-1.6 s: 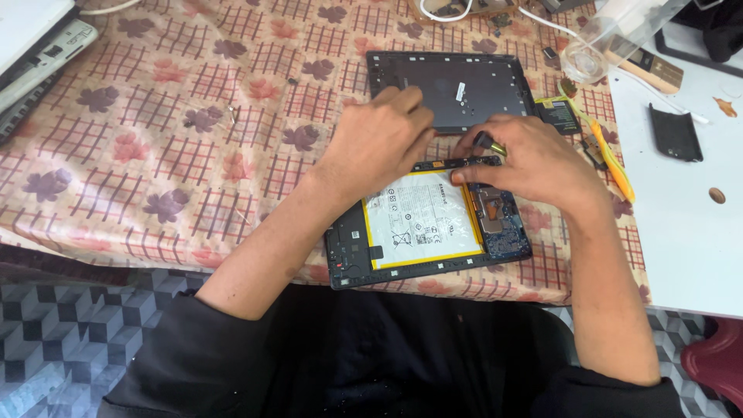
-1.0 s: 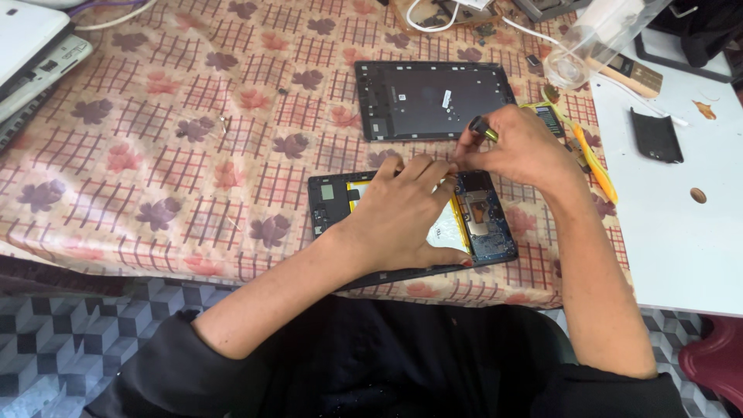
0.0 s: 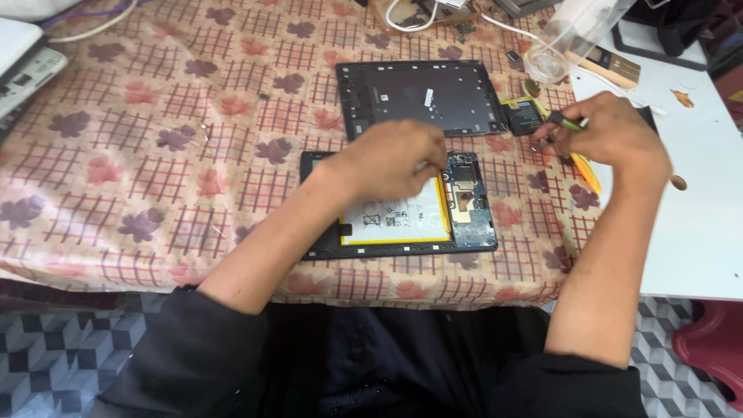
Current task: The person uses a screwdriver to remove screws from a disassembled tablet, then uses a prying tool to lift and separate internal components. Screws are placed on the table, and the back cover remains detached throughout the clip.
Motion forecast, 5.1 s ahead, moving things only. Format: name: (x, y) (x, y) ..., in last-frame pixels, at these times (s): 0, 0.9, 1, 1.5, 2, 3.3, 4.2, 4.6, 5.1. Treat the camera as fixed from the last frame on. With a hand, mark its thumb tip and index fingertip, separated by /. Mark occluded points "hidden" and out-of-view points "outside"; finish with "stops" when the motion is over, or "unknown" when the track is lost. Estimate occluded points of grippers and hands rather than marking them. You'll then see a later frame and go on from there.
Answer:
green and black screwdriver: (569, 124) (598, 97) (579, 100) (492, 136) (477, 119) (472, 129) (494, 140) (502, 161) (503, 162)
small metal shield bracket: (560, 149) (566, 125) (545, 134) (473, 176) (466, 171) stops
left hand: (430, 172)/(440, 170) (436, 168)/(443, 163) (438, 167)/(442, 163) (439, 172)/(440, 163) (438, 180)/(441, 169) (451, 192)/(444, 168) stops
right hand: (553, 157)/(546, 137) (562, 99)/(558, 93) (535, 119)/(528, 110) (465, 168)/(452, 158) (455, 156)/(452, 135) (456, 175)/(451, 143) (475, 190)/(478, 160) (489, 192)/(483, 186) (478, 193)/(491, 186)

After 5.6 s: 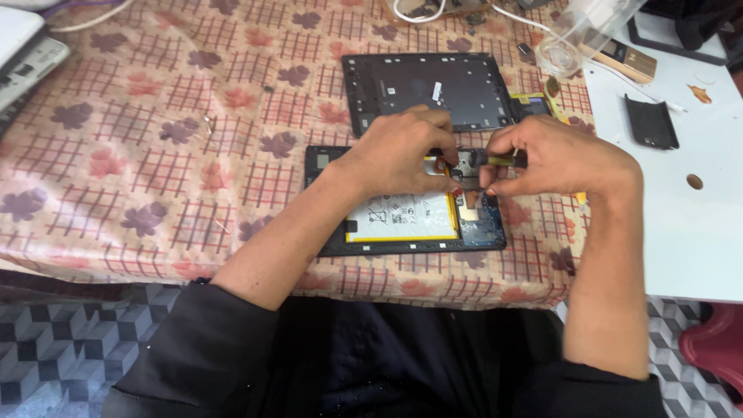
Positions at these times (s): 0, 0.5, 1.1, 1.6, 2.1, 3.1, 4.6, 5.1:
green and black screwdriver: (497, 160) (521, 183) (526, 183) (519, 182) (537, 198) (518, 200) (529, 193) (534, 193)
left hand: (452, 191)/(446, 166) (453, 193)/(446, 166) (453, 192)/(444, 166) (454, 193)/(443, 167) (453, 192)/(444, 167) (458, 191)/(458, 177) stops
right hand: (490, 197)/(489, 185) (506, 204)/(488, 189) (519, 199)/(494, 190) (506, 198)/(488, 193) (524, 209)/(497, 196) (519, 203)/(507, 196) (497, 198)/(492, 187) (508, 202)/(495, 191)

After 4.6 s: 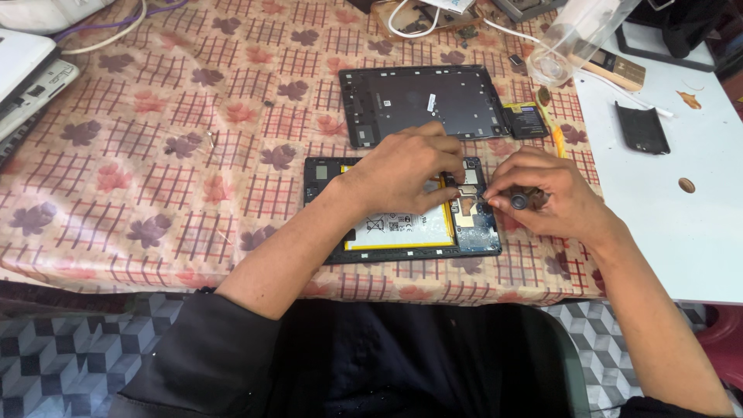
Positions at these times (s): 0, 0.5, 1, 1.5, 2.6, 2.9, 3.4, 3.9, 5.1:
green and black screwdriver: (527, 200) (532, 200) (524, 207) (519, 208) (512, 71) (516, 65) (502, 80) (519, 72) (490, 101)
left hand: (453, 198)/(452, 183) (453, 198)/(453, 184) (455, 196)/(453, 183) (454, 197)/(453, 184) (450, 195)/(442, 185) (446, 196)/(433, 170) (448, 196)/(456, 136) (445, 194)/(447, 144) (450, 192)/(432, 187)
right hand: (495, 206)/(490, 194) (507, 209)/(493, 198) (522, 214)/(495, 198) (520, 212)/(496, 203) (491, 95)/(536, 43) (488, 89)/(555, 41) (478, 103)/(535, 54) (488, 94)/(555, 38) (477, 114)/(517, 51)

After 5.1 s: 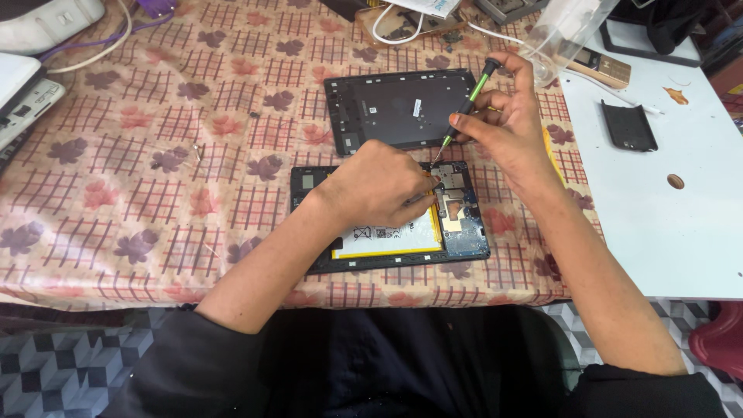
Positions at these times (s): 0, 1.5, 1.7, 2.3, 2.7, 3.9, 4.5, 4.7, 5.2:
green and black screwdriver: (467, 107) (448, 118) (454, 114) (449, 118) (451, 119) (454, 114) (453, 110) (458, 114) (453, 107)
right hand: (454, 120)/(491, 57) (431, 133)/(466, 76) (436, 127)/(478, 73) (443, 128)/(473, 86) (440, 134)/(474, 88) (444, 117)/(480, 77) (443, 118)/(477, 70) (438, 119)/(480, 74) (445, 114)/(478, 66)

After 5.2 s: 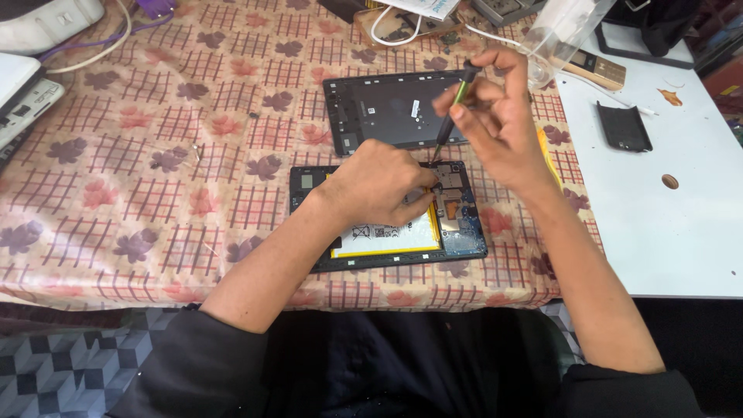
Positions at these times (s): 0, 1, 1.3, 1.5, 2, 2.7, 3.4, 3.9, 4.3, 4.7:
green and black screwdriver: (454, 107) (479, 89) (479, 88) (479, 87) (526, 79) (481, 147) (464, 159) (462, 160) (471, 145) (470, 148)
left hand: (428, 198)/(415, 192) (428, 199)/(422, 191) (426, 198)/(422, 195) (426, 200)/(426, 198) (426, 210)/(432, 206) (422, 211)/(428, 206) (422, 213)/(433, 210) (423, 213)/(432, 210) (423, 215)/(430, 211) (424, 211)/(427, 204)
right hand: (446, 114)/(479, 67) (465, 100)/(516, 68) (464, 98)/(515, 67) (466, 97)/(517, 65) (521, 83)/(572, 30) (479, 155)/(500, 84) (462, 172)/(478, 103) (459, 172)/(476, 105) (465, 154)/(496, 90) (464, 157)/(494, 95)

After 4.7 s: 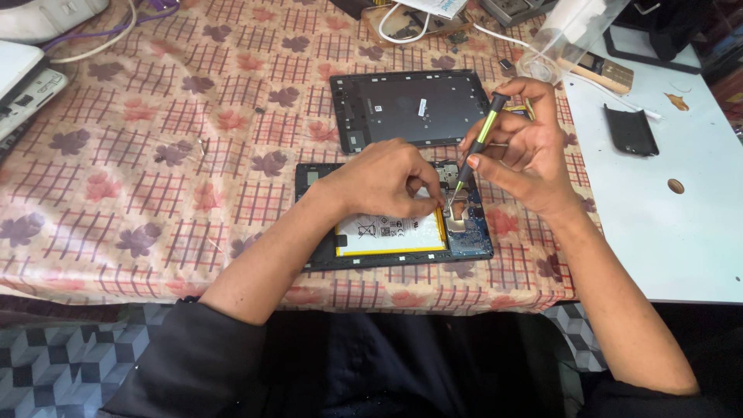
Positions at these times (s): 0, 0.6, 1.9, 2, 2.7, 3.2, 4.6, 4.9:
green and black screwdriver: (477, 146) (474, 148) (475, 149) (472, 151) (473, 154) (463, 174) (471, 161) (473, 169)
right hand: (471, 156)/(504, 94) (469, 160)/(499, 95) (469, 162)/(500, 98) (467, 163)/(498, 100) (470, 168)/(502, 103) (464, 184)/(477, 138) (471, 170)/(500, 121) (472, 181)/(497, 132)

